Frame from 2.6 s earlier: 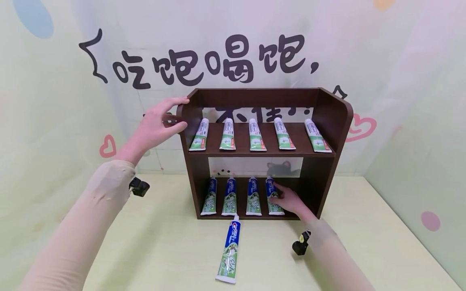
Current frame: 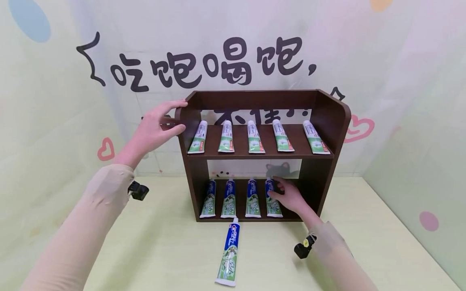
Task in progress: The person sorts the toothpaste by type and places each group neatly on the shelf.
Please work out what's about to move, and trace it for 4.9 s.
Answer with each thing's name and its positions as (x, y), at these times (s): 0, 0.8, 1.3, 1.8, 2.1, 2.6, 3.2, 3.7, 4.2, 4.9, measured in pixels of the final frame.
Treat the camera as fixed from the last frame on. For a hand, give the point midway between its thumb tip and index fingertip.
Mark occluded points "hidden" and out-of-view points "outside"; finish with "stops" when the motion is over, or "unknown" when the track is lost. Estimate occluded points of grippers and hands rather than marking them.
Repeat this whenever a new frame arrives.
right hand: (263, 184) (248, 188) (238, 198) (229, 209) (227, 216) (224, 223) (222, 231) (221, 234) (221, 236) (220, 245)

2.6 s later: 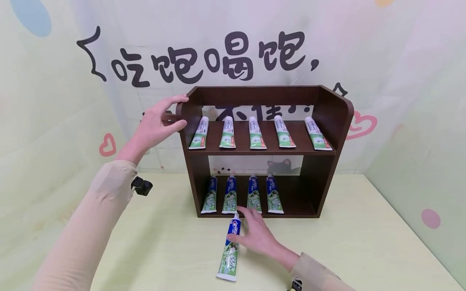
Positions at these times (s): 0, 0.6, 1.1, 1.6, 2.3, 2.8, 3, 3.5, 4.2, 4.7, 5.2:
blue and green toothpaste tube: (231, 249) (231, 249) (236, 250) (238, 251) (237, 252) (237, 251) (237, 248) (246, 232) (266, 208) (273, 202) (291, 195)
right hand: (225, 219) (223, 227) (222, 230) (222, 232) (221, 241) (220, 238) (223, 234) (235, 220) (259, 202) (266, 198) (284, 191)

